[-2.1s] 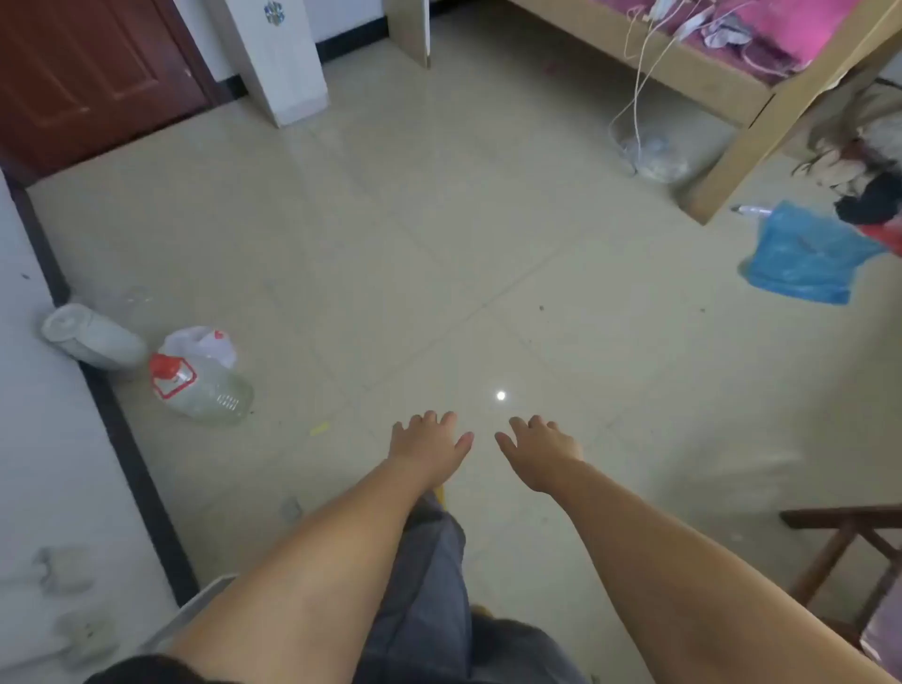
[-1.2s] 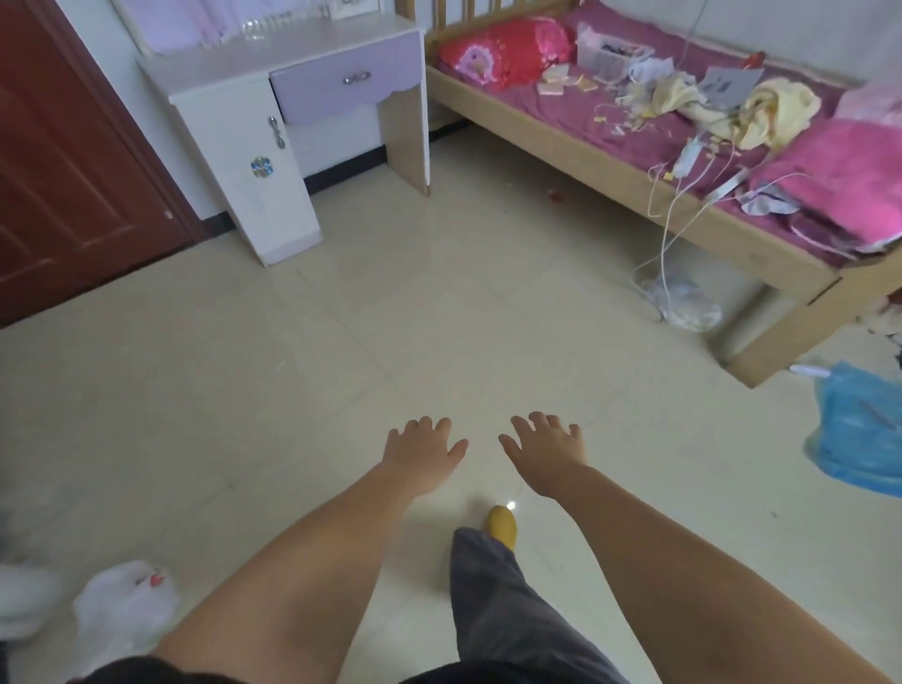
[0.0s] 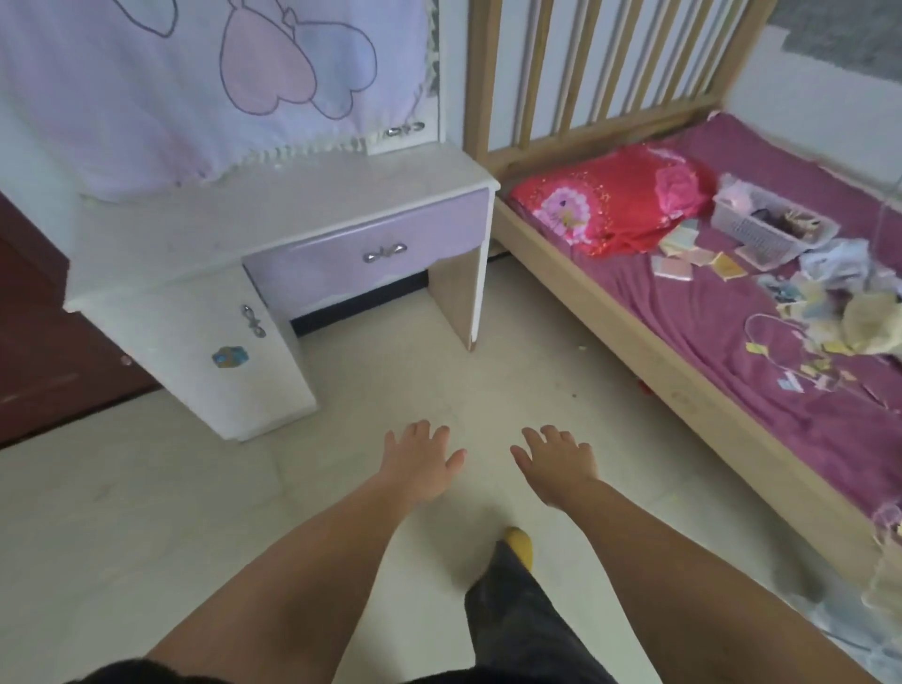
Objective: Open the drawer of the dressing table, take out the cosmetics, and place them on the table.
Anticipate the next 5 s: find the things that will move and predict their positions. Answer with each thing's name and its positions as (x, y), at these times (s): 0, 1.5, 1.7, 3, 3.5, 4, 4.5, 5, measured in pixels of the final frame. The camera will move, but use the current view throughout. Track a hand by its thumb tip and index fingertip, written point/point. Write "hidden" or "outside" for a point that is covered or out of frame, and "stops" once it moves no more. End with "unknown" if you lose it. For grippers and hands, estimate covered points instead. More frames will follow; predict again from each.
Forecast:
lilac-fronted drawer: (374, 257) (383, 239) (387, 246) (407, 260) stops
beige concealer with black cap: hidden hidden hidden (457, 229) (463, 241) (469, 251) (439, 167) (438, 165)
mauve lip gloss tube: hidden hidden hidden (463, 225) (459, 202) (456, 180) (453, 158) (445, 159)
left hand: (459, 448)/(442, 431) (375, 260)/(378, 261) (378, 266)/(382, 271) (445, 281)/(450, 291) (461, 242)/(454, 241) (464, 243)/(459, 242) (433, 158)/(430, 155) (430, 158)/(426, 159)
right hand: (516, 444)/(525, 430) (403, 251)/(400, 263) (409, 257)/(405, 269) (439, 273)/(440, 284) (472, 235)/(465, 237) (472, 237)/(467, 237) (446, 150)/(446, 153) (446, 150)/(441, 153)

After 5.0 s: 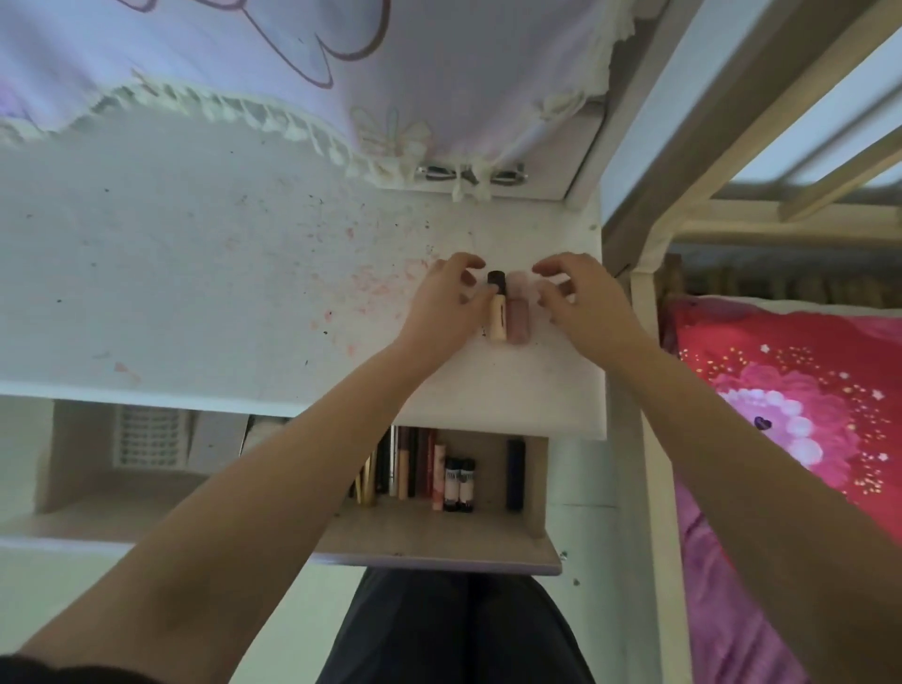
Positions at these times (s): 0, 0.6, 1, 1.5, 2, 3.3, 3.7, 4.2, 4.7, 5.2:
small pale pink tube with black ends: (451, 485) (456, 490) (460, 494) (469, 315) (477, 305) stops
small pale pink tube with black ends: (467, 485) (476, 495) (482, 503) (531, 315) stops
slim pink lip balm: (437, 478) (437, 478) (437, 478) (437, 478) hidden (447, 308) (460, 312) stops
navy rectangular lipstick: (514, 474) (514, 474) (514, 474) (514, 474) (514, 474) (557, 304) (558, 311) stops
brown lettered makeup pen with clear cap: (421, 463) (421, 463) (421, 463) (421, 463) (421, 463) (421, 463) (421, 463) (423, 450) (425, 438) (398, 323)
red lip pencil: (430, 463) (430, 463) (430, 463) (430, 463) (430, 463) (430, 463) (430, 463) (446, 456) (460, 450) (449, 320)
left hand: (489, 283)/(487, 269) (451, 480)/(454, 451) (462, 466)/(465, 458) (475, 271)/(474, 272) (456, 477)/(454, 483) (450, 264)/(448, 263) (419, 310)/(428, 313) (418, 434)/(412, 426) (427, 455)/(421, 452) (398, 304)/(397, 302)
right hand: (540, 278)/(531, 270) (472, 476)/(461, 455) (475, 468)/(478, 464) (535, 273)/(533, 276) (517, 472)/(509, 475) (562, 260)/(558, 266) (574, 307)/(563, 294) (428, 452)/(429, 459) (455, 481)/(467, 475) (426, 332)/(441, 296)

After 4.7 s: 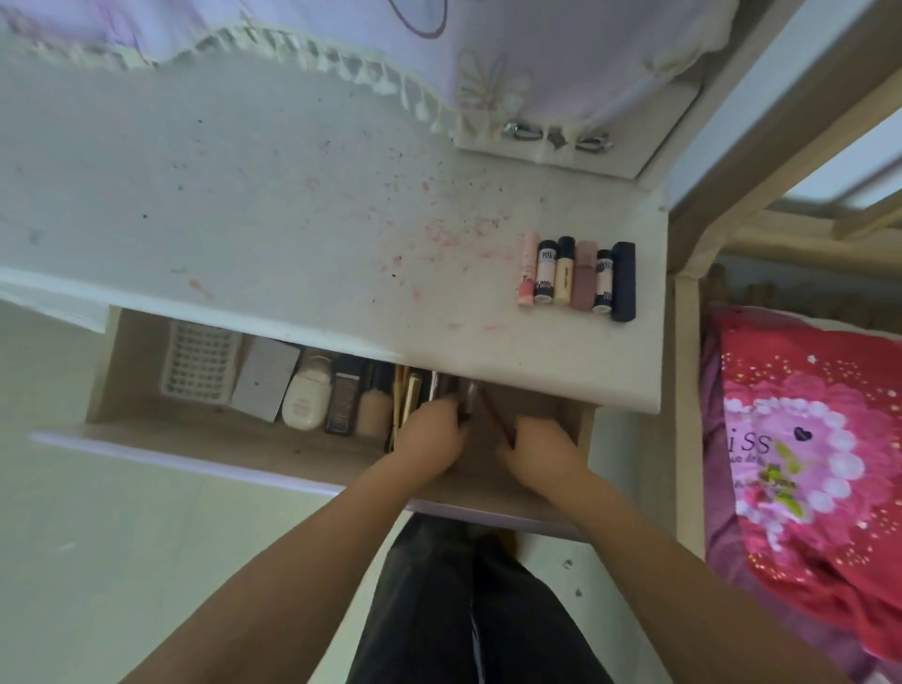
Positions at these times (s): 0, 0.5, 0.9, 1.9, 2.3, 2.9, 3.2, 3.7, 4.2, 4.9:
brown lettered makeup pen with clear cap: (467, 402) (467, 274) (501, 270) (510, 267) stops
red lip pencil: (498, 420) (507, 278) (518, 255) (525, 266) stops
peach makeup stick: (440, 429) (440, 429) (440, 429) (427, 442) (422, 447) (465, 243) (489, 255) stops
black eyeliner pen with white lettering: (450, 426) (450, 426) (450, 426) (460, 414) (455, 403) (487, 241) (499, 259) stops
long black eyebrow pencil: hidden hidden hidden hidden hidden hidden hidden (421, 417) (400, 416) (357, 415)
silver makeup pen: (433, 419) (433, 419) (433, 419) (433, 419) (433, 419) (433, 419) (433, 419) (433, 419) (463, 411) (479, 393)
left hand: (467, 418)/(461, 415) (471, 254)/(468, 254) (507, 251)/(498, 246) (444, 410)/(440, 412) (433, 417)/(428, 421) (473, 228)/(464, 232) (493, 242)/(484, 229) (409, 420)/(411, 420) (424, 409)/(426, 403) (363, 425)/(346, 434)
right hand: (495, 444)/(506, 441) (498, 281)/(514, 251) (515, 253)/(528, 238) (465, 422)/(469, 433) (477, 419)/(476, 416) (481, 241)/(500, 228) (500, 241)/(511, 247) (447, 422)/(454, 436) (467, 420)/(470, 426) (461, 385)/(474, 400)

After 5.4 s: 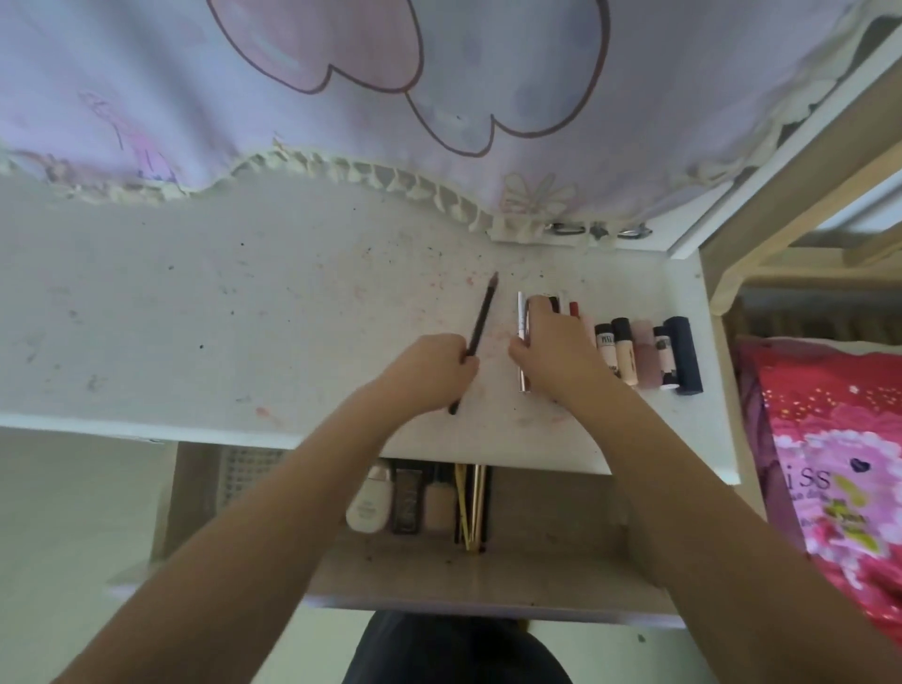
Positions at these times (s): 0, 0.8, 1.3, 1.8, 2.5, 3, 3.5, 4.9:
long black eyebrow pencil: (474, 343) (523, 355) stops
gold mascara tube: (478, 506) (478, 506) (496, 508) (512, 510) (475, 334) (501, 337) stops
slim black makeup pen: (486, 508) (486, 508) (504, 478) (549, 514) (504, 341) (520, 337) stops
left hand: (476, 352)/(464, 371) (476, 492)/(478, 508) (468, 481)/(463, 481) (509, 527)/(503, 511) (486, 310)/(463, 336) (457, 481)/(460, 502) (440, 476)/(444, 481) (459, 384)/(448, 405)
right hand: (518, 332)/(525, 319) (508, 500)/(506, 513) (495, 492)/(498, 496) (556, 541)/(557, 527) (499, 327)/(504, 307) (488, 511)/(483, 508) (471, 486)/(470, 492) (476, 375)/(477, 380)

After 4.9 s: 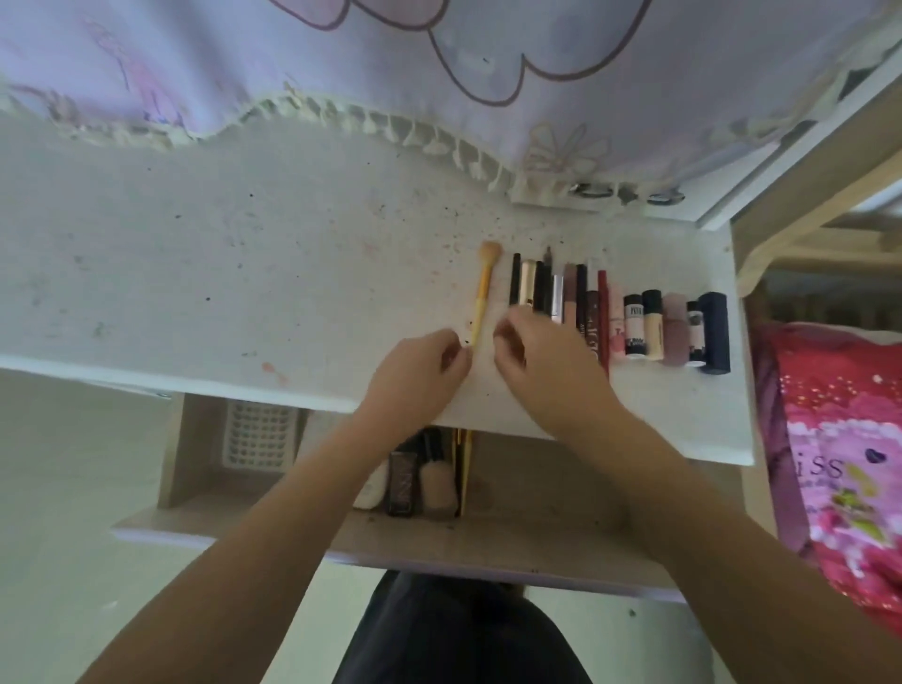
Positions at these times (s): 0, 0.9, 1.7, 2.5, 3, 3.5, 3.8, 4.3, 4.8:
small black-handled brush: hidden hidden (435, 297) (458, 308) stops
yellow brush with orange ferrule: hidden (510, 441) (463, 299) (476, 292) stops
beige foundation bottle with black cap: (438, 478) (438, 478) (438, 478) (455, 467) (464, 461) (440, 491) (370, 370) (446, 165) (470, 170)
thin wooden makeup brush: hidden hidden hidden hidden hidden (524, 506) (471, 387) (456, 342) (442, 301)
left hand: (470, 349)/(458, 370) (464, 434)/(463, 434) (432, 250)/(424, 269) (438, 456)/(426, 462) (453, 481)/(441, 468) (431, 508)/(433, 483) (385, 391)/(375, 357) (461, 190)/(450, 172) (393, 247)/(392, 225)
right hand: (489, 339)/(491, 344) (516, 463)/(514, 446) (452, 296)/(461, 311) (447, 436)/(443, 457) (494, 461)/(497, 461) (504, 486)/(499, 483) (458, 346)/(459, 345) (451, 282)/(458, 248) (404, 441)/(402, 441)

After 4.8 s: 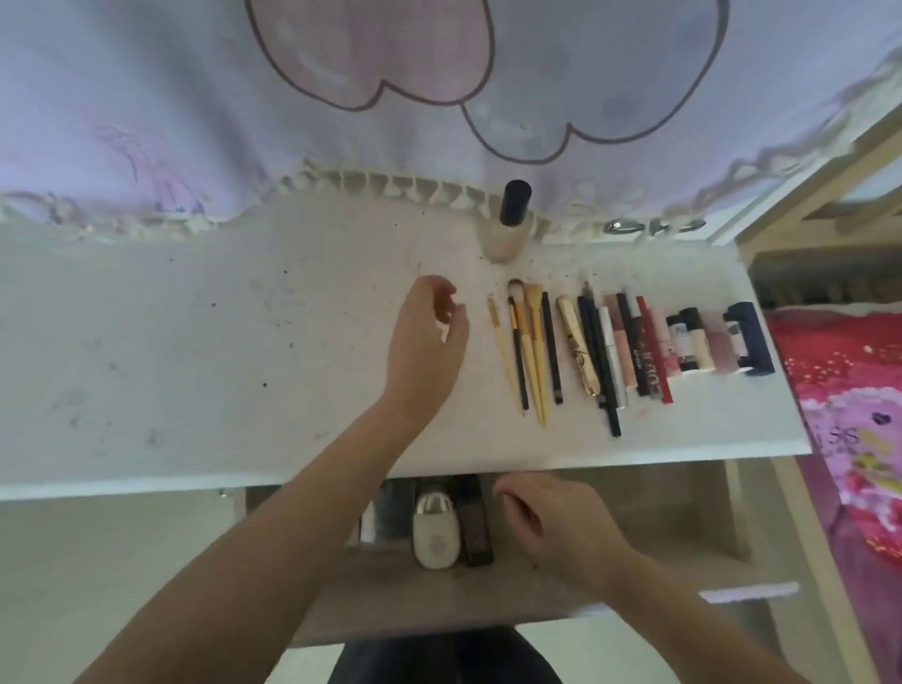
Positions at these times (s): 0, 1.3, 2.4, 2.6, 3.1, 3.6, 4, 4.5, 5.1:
dark square foundation bottle: (474, 522) (468, 526) (451, 196) stops
peach cosmetic squeeze tube: hidden (551, 502) (468, 231) (481, 227) stops
rectangular mirrored compact: (388, 513) (388, 513) (388, 513) (388, 513) (395, 513) (391, 531) (388, 424) (456, 359) (455, 359)
white oval bottle with metallic cap: (435, 529) (435, 529) (435, 529) (435, 529) (432, 536) (447, 560) (464, 316) (420, 241) (421, 251)
left hand: (462, 310)/(458, 289) (482, 541)/(470, 497) (456, 209)/(433, 170) (409, 341)/(416, 330) (390, 504)/(392, 447) (398, 535)/(396, 513) (390, 393)/(387, 366) (460, 311)/(453, 309) (315, 528)/(326, 527)
right hand: (502, 496)/(493, 495) (557, 514)/(554, 498) (474, 210)/(477, 182) (465, 377)/(456, 357) (439, 517)/(435, 479) (440, 557)/(440, 537) (475, 303)/(474, 283) (429, 228)/(435, 210) (372, 522)/(359, 516)

